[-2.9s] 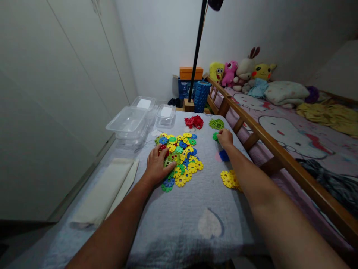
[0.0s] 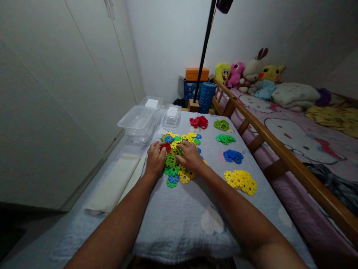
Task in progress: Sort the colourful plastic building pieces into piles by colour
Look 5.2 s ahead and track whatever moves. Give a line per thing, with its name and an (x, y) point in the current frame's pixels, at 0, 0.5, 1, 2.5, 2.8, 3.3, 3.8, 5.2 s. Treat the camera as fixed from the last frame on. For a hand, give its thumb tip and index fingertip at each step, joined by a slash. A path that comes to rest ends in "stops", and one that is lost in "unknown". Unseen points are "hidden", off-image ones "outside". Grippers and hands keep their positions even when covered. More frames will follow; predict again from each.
lime green flower-shaped plastic piece: (178, 152) (182, 149) (185, 146) (186, 150) (186, 151) (216, 127) (222, 124) hidden
left hand: (164, 148)/(166, 145) (165, 146)/(167, 145) (166, 137)/(166, 138) (168, 139)/(167, 137) (168, 138)/(168, 137) (172, 143)/(171, 141) (171, 142)/(170, 140) unknown
right hand: (176, 156)/(174, 149) (182, 151)/(179, 144) (187, 147)/(187, 142) (184, 154)/(187, 146) (183, 159)/(185, 149) (213, 133)/(217, 127) (221, 127)/(225, 123) (188, 158)/(185, 151)

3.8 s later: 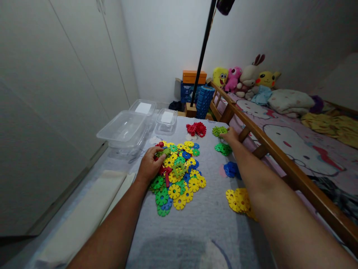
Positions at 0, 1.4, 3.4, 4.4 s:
lime green flower-shaped plastic piece: hidden hidden (165, 153) (178, 149)
right hand: (220, 135)/(225, 131) (185, 174)/(181, 165) (209, 134)/(205, 131) (185, 151)/(183, 149)

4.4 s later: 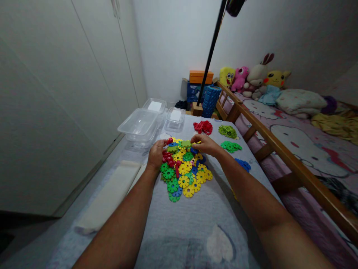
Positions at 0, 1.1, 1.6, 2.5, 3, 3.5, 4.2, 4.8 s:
lime green flower-shaped plastic piece: (187, 144) (229, 131) hidden hidden hidden hidden hidden hidden
lime green flower-shaped plastic piece: hidden (174, 149) (174, 149) (174, 149) (184, 146) (222, 131) (223, 131) hidden
right hand: (193, 147)/(191, 145) (233, 131)/(233, 129) (222, 132)/(219, 129) (180, 151)/(178, 151) (192, 149)/(190, 149) (226, 135)/(224, 135) (227, 135)/(224, 136) (189, 145)/(186, 145)

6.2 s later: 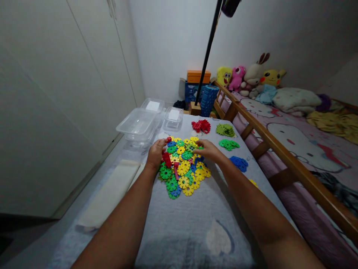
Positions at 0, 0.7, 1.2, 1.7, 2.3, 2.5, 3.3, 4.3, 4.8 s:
lime green flower-shaped plastic piece: (190, 148) (192, 148) (218, 128) (224, 128) hidden hidden hidden hidden hidden
left hand: (164, 139)/(169, 141) (166, 140)/(169, 142) (166, 140)/(169, 143) (166, 140)/(168, 143) (169, 143)/(170, 144) (169, 145)/(171, 145) (173, 147)/(174, 147) (186, 142)/(180, 136) unknown
right hand: (194, 152)/(194, 146) (195, 154)/(194, 147) (218, 133)/(219, 131) (225, 126)/(226, 127) (194, 142)/(193, 139) (191, 142)/(190, 140) (193, 160)/(188, 158) (198, 167)/(197, 159) (198, 166)/(196, 160)

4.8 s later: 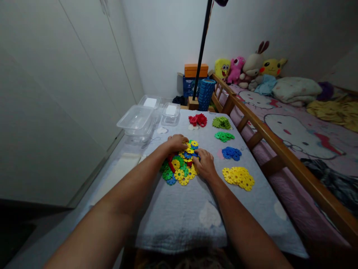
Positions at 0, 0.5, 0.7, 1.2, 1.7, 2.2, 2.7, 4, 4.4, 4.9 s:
yellow flower-shaped plastic piece: hidden hidden hidden (188, 154) (208, 153) (243, 172) hidden hidden hidden hidden
yellow flower-shaped plastic piece: hidden hidden hidden hidden hidden hidden hidden (222, 162) (225, 172) hidden
right hand: (194, 157)/(192, 152) (193, 157)/(191, 152) (193, 157)/(191, 155) (191, 159)/(188, 155) (212, 153)/(209, 152) (247, 171)/(242, 168) (225, 161)/(221, 158) (226, 159)/(221, 157) (227, 168)/(221, 168) (207, 167)/(203, 161)

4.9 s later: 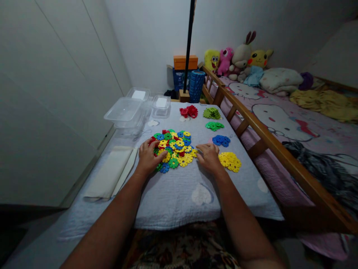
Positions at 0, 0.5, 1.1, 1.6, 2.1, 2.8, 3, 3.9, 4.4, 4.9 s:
yellow flower-shaped plastic piece: (194, 153) (196, 154) (220, 155) (229, 158) hidden hidden hidden hidden hidden hidden
yellow flower-shaped plastic piece: hidden hidden hidden hidden (188, 149) (186, 150) (186, 149) (218, 158) hidden hidden
right hand: (198, 154)/(195, 149) (196, 157)/(193, 152) (222, 150)/(219, 150) (234, 156)/(230, 156) (197, 151)/(194, 147) (189, 152)/(186, 152) (189, 151)/(186, 151) (221, 155)/(217, 157) (204, 152)/(201, 150) (182, 155)/(182, 154)

